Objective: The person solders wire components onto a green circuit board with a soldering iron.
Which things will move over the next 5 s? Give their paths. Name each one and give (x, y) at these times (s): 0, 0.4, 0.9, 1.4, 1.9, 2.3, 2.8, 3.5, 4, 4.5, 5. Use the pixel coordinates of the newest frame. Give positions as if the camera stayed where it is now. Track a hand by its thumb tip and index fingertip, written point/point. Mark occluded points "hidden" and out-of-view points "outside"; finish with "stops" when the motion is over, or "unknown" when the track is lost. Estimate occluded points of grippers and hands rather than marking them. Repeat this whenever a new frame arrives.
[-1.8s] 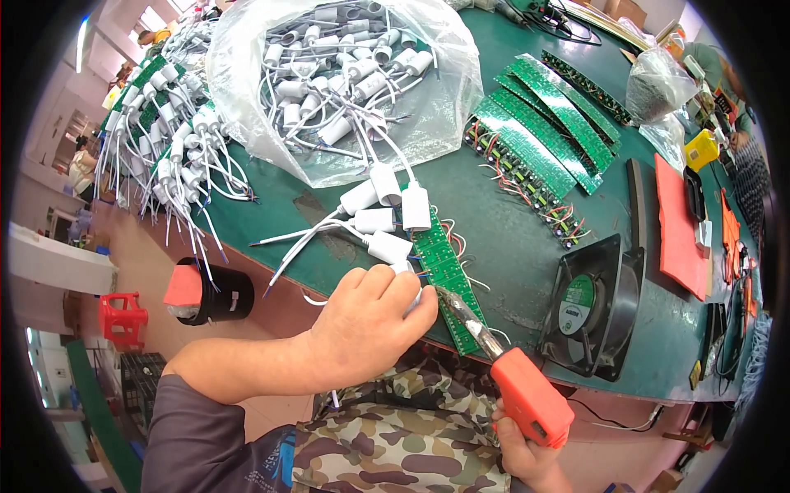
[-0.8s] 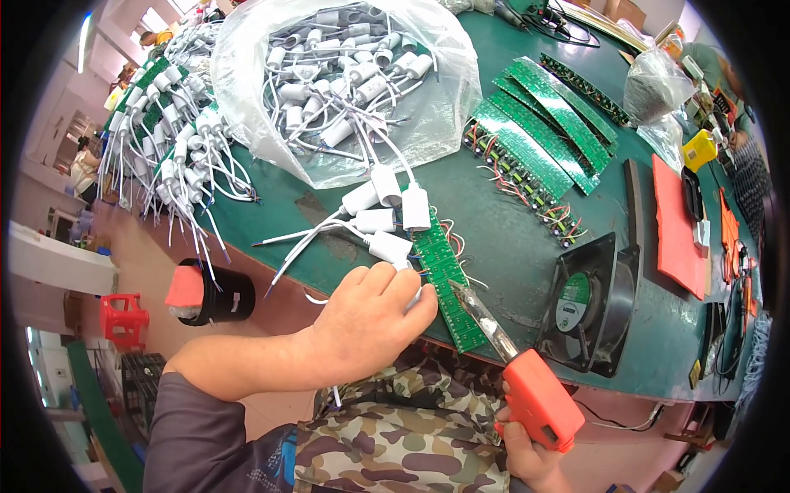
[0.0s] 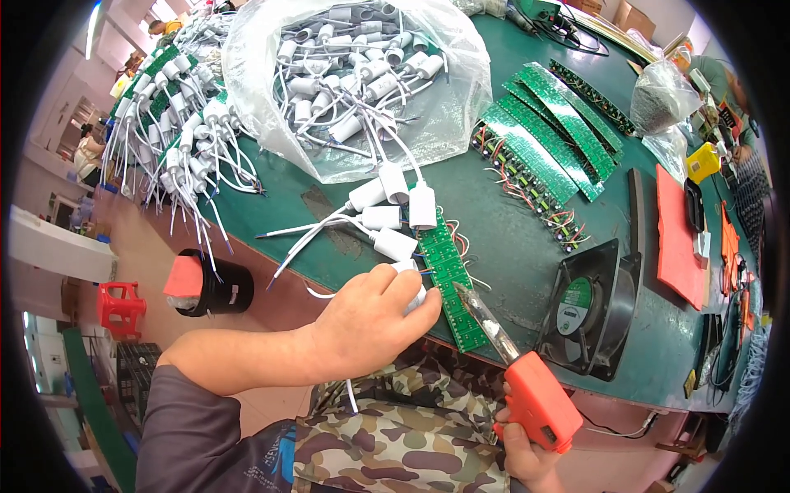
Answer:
red-handled soldering iron: (527, 382) (518, 381) (514, 380) (510, 379) (510, 381) (525, 384) (534, 386) (545, 396) (544, 390) (543, 386) (539, 380)
white cylindrical component with wire: (415, 297) (414, 301) hidden hidden hidden hidden hidden hidden (427, 264) stops
left hand: (404, 321)/(430, 296) (400, 322)/(427, 294) (398, 323)/(425, 295) (400, 321)/(424, 293) (399, 322)/(426, 293) (401, 321)/(421, 294) (401, 322)/(424, 293) (415, 318)/(446, 295) (401, 221)/(406, 213) (376, 64)/(367, 53) (393, 99)/(386, 83)
right hand: (507, 426)/(522, 389) (502, 425)/(513, 392) (491, 426)/(503, 394) (497, 422)/(508, 393) (497, 424)/(507, 395) (505, 430)/(517, 396) (512, 430)/(525, 395) (515, 438)/(524, 412) (511, 433)/(525, 401) (504, 433)/(520, 393) (504, 426)/(516, 393)

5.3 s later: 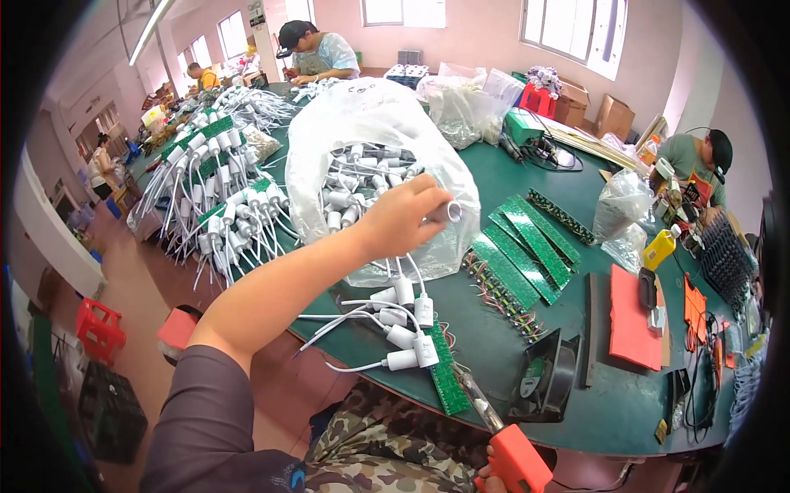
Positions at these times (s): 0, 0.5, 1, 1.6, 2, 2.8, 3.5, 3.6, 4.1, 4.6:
red-handled soldering iron: (507, 441) (511, 456) (514, 462) (502, 451) (498, 448) (496, 447) (514, 455) (515, 454) (500, 450) (495, 448)
white cylindrical component with wire: (441, 212) (446, 273) (414, 379) stops
left hand: (438, 228)/(447, 205) (434, 280)/(474, 284) (415, 399)/(430, 380) (413, 401)/(429, 380) stops
right hand: (484, 480)/(487, 459) (485, 487)/(496, 461) outside/(490, 470) (481, 487)/(490, 461) (480, 482)/(489, 458) (478, 482)/(487, 459) (497, 485)/(508, 463) (498, 486)/(510, 461) (481, 486)/(489, 459) (477, 483)/(486, 460)

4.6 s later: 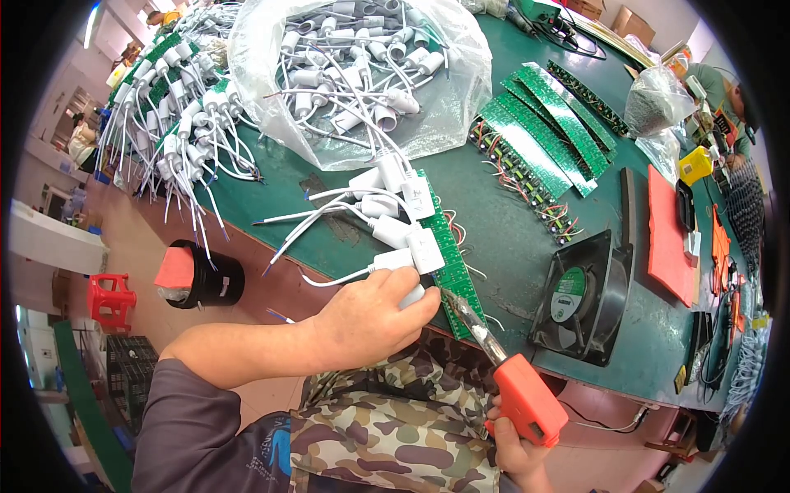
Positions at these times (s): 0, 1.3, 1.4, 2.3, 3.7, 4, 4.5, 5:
red-handled soldering iron: (513, 380) (526, 382) (526, 382) (525, 381) (520, 377) (519, 377) (534, 381) (535, 380)
left hand: (411, 322)/(433, 294) (412, 323)/(433, 294) (412, 323)/(433, 294) (411, 320)/(429, 292) (422, 300)/(422, 296) stops
right hand: (491, 423)/(502, 395) (503, 424)/(515, 392) (501, 425)/(512, 393) (498, 425)/(515, 390) (498, 421)/(506, 390) (498, 421)/(504, 393) (515, 422)/(529, 391) (515, 423)/(531, 386)

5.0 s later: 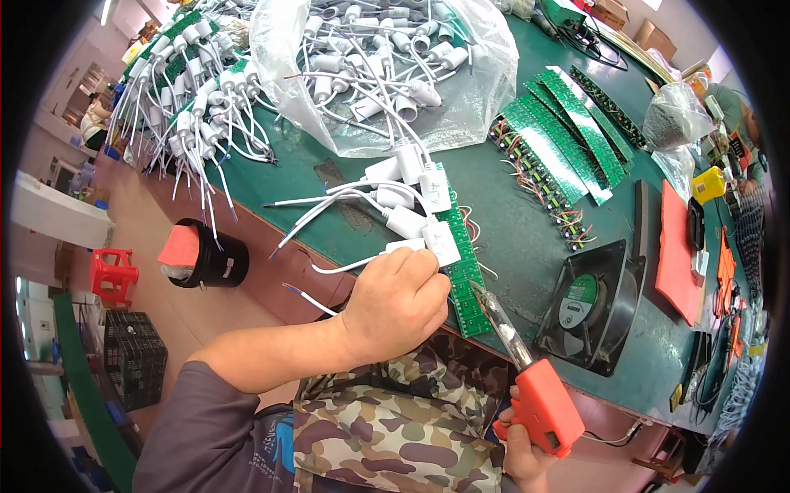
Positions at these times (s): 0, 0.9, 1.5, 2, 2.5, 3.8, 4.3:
red-handled soldering iron: (536, 385) (533, 384) (530, 384) (531, 385) (532, 385) (520, 382) (519, 381)
left hand: (431, 297)/(433, 291) (430, 296)/(431, 290) (430, 296)/(434, 288) (430, 311)/(432, 304) (428, 314)/(429, 306) unknown
right hand: (513, 426)/(531, 391) (509, 426)/(524, 394) (507, 426)/(524, 392) (507, 427)/(522, 393) (498, 431)/(515, 395) (495, 425)/(502, 407) (493, 426)/(502, 408)

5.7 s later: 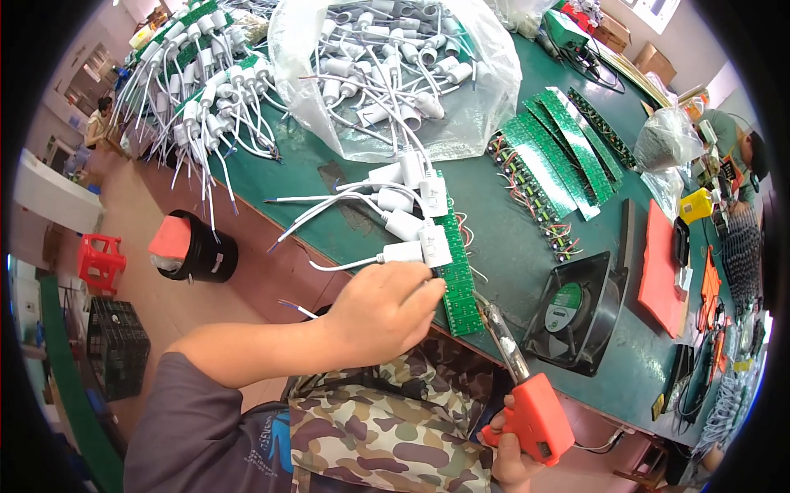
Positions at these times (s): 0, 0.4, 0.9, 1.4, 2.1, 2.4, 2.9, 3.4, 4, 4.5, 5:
red-handled soldering iron: (531, 397) (536, 396) (565, 407) (552, 393) (540, 402) (536, 409) (531, 408) (527, 408) stops
white cylindrical component with wire: hidden (441, 297) (465, 277) (466, 265) stops
left hand: (421, 311)/(436, 288) (407, 310)/(430, 288) (471, 266)/(487, 260) (437, 109)/(441, 100) (440, 203)/(491, 176) (410, 316)/(434, 292) (417, 321)/(429, 308) (423, 315)/(429, 304) (430, 311)/(438, 303) stops
right hand: (506, 436)/(523, 398) (491, 437)/(516, 399) (533, 436)/(541, 394) (508, 434)/(521, 386) (497, 438)/(512, 395) (486, 446)/(506, 397) (486, 450)/(505, 406) (485, 441)/(497, 415) (487, 439)/(487, 427) stops

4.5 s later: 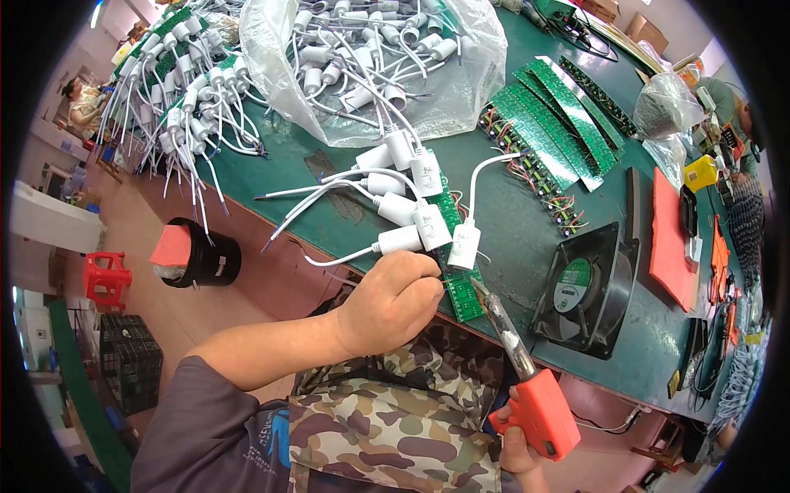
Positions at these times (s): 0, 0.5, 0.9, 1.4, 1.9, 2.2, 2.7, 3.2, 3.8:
red-handled soldering iron: (536, 392) (534, 392) (533, 393) (532, 394) (530, 393) (529, 392) (529, 393) (529, 393) (519, 389)

